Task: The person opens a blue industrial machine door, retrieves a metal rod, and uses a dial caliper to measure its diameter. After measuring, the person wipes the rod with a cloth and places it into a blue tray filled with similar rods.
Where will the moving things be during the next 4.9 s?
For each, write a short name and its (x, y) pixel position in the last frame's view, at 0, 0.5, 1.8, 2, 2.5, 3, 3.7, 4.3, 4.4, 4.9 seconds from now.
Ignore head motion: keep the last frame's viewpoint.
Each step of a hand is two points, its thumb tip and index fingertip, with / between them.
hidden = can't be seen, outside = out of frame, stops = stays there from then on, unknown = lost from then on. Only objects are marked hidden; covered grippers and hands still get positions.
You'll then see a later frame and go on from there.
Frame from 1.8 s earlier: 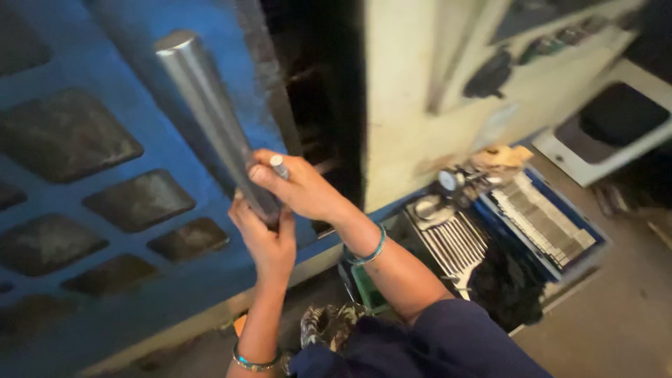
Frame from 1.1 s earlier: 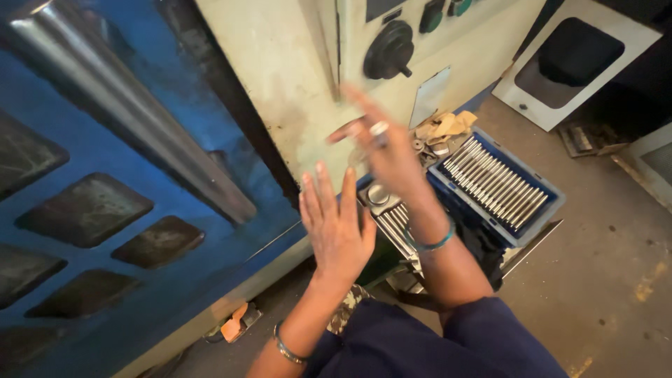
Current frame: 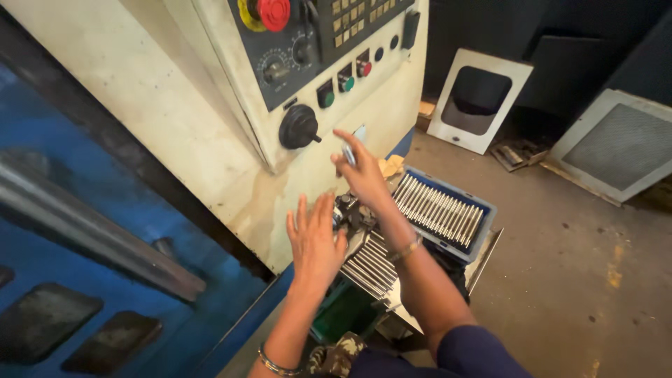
shiny metal rod: (350, 158) (361, 207) (377, 269) (379, 251) (436, 213) (401, 251) (408, 251) (409, 270) (414, 272) (429, 276)
left hand: (341, 232)/(329, 194) (368, 259)/(370, 253) (362, 300)/(365, 288) (371, 286)/(371, 280) (408, 251)/(409, 240) (388, 243)/(388, 229) (393, 243)/(400, 235) (377, 273)/(379, 266) (372, 274)/(374, 266) (376, 266)/(379, 259)
right hand: (332, 158)/(335, 130) (344, 206)/(347, 180) (359, 277)/(364, 256) (365, 264)/(367, 244) (428, 222)/(425, 203) (401, 251)/(389, 252) (405, 257)/(398, 251) (409, 271)/(401, 266) (414, 273)/(407, 268) (429, 278)/(422, 270)

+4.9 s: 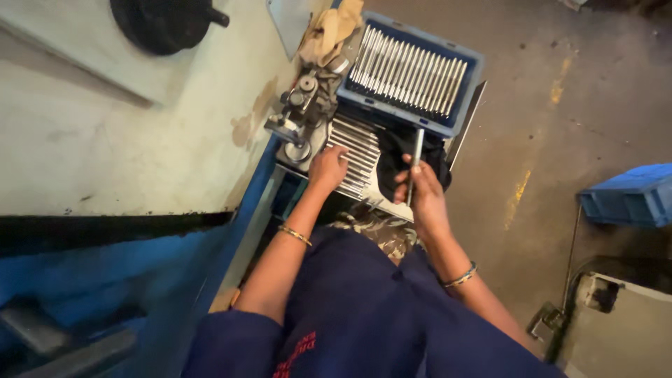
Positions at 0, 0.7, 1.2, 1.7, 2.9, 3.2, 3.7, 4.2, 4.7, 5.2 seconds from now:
shiny metal rod: (415, 164) (363, 149) (345, 151) (332, 130) (312, 138) (313, 136) (311, 135) stops
left hand: (348, 156)/(349, 146) (367, 148)/(370, 137) (344, 157)/(340, 141) (288, 154)/(287, 142) (309, 145)/(302, 138) (310, 144)/(301, 139) (309, 141)/(302, 135) stops
right hand: (416, 167)/(405, 157) (362, 167)/(362, 146) (339, 169)/(339, 158) (316, 145)/(317, 132) (306, 147)/(306, 139) (307, 144)/(306, 137) (307, 142)/(310, 135) (308, 139)/(310, 133) (308, 133)/(304, 127) (307, 137)/(303, 130)

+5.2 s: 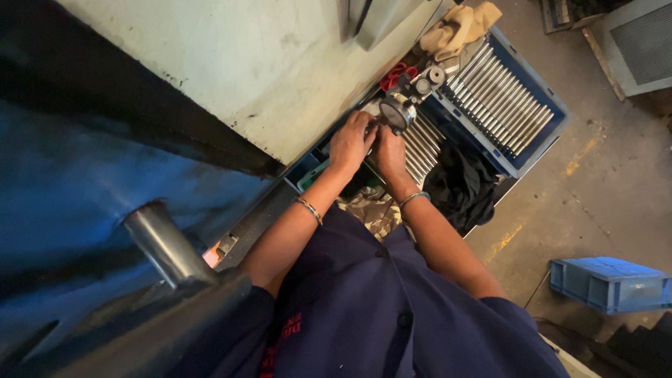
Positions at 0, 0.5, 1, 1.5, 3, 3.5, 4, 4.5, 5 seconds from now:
shiny metal rod: (377, 125) (378, 127) (418, 160) (465, 188) (488, 175) (485, 192) (477, 201) (462, 194) (470, 203)
small dark metal gauge: hidden hidden hidden hidden (426, 184) (451, 180) (465, 188) (464, 188) (459, 185)
left hand: (375, 127)/(370, 119) (377, 129)/(372, 123) (410, 163)/(411, 150) (422, 206)/(417, 200) (425, 173)/(424, 168) (449, 157)/(456, 167) (464, 165)/(466, 182) (463, 166)/(462, 184) (462, 168)/(457, 179)
right hand: (374, 128)/(373, 119) (375, 130)/(378, 123) (415, 160)/(419, 154) (448, 185)/(453, 179) (475, 181)/(475, 169) (490, 208)/(478, 198) (486, 212)/(476, 205) (470, 206)/(463, 202) (460, 209)/(466, 206)

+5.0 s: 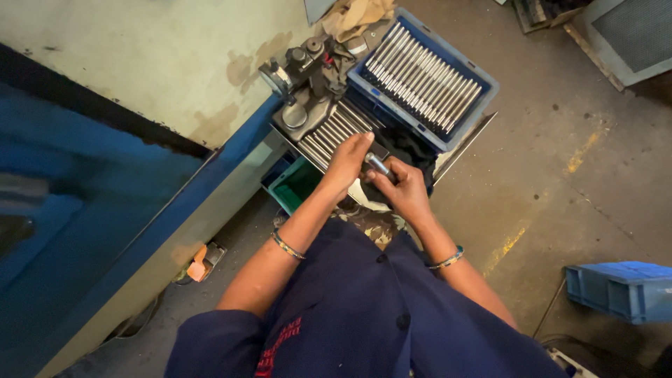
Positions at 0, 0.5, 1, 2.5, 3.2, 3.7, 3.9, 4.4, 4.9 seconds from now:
shiny metal rod: (381, 168) (387, 169) (386, 171) (382, 160) (375, 160) (373, 160) (375, 161) (367, 168) (384, 168)
small dark metal gauge: (375, 154) hidden hidden (366, 155) (375, 154) (376, 159) (377, 162) (372, 163) (361, 161)
left hand: (372, 135)/(374, 149) (367, 188)/(362, 180) (364, 191)/(357, 184) (362, 130)/(373, 138) (373, 130)/(381, 142) (375, 132)/(384, 144) (379, 134)/(389, 145) (374, 138)/(381, 150) (362, 138)/(360, 148)
right hand: (371, 174)/(379, 172) (378, 173)/(392, 183) (379, 177)/(390, 185) (388, 175)/(384, 167) (383, 173)/(378, 170) (388, 168)/(372, 183) (390, 166)/(376, 184) (374, 177)/(371, 176) (372, 173)/(384, 179)

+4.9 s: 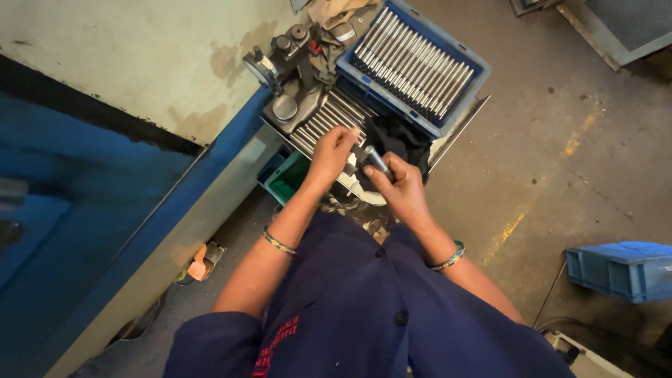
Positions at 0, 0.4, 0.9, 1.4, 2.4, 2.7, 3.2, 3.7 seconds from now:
shiny metal rod: (379, 164) (371, 151) (376, 147) (388, 144) (381, 36) (372, 35) stops
left hand: (356, 134)/(355, 145) (343, 165)/(344, 158) (340, 171)/(340, 171) (360, 165)/(361, 155) (317, 153)/(320, 143) (321, 146)/(323, 137) (291, 158)/(295, 146) (303, 155)/(309, 145)
right hand: (367, 170)/(379, 175) (375, 159)/(366, 161) (380, 157)/(370, 148) (391, 140)/(391, 126) (378, 36)/(387, 16) (352, 68)/(365, 49) (347, 31)/(355, 55) (350, 96)/(365, 65)

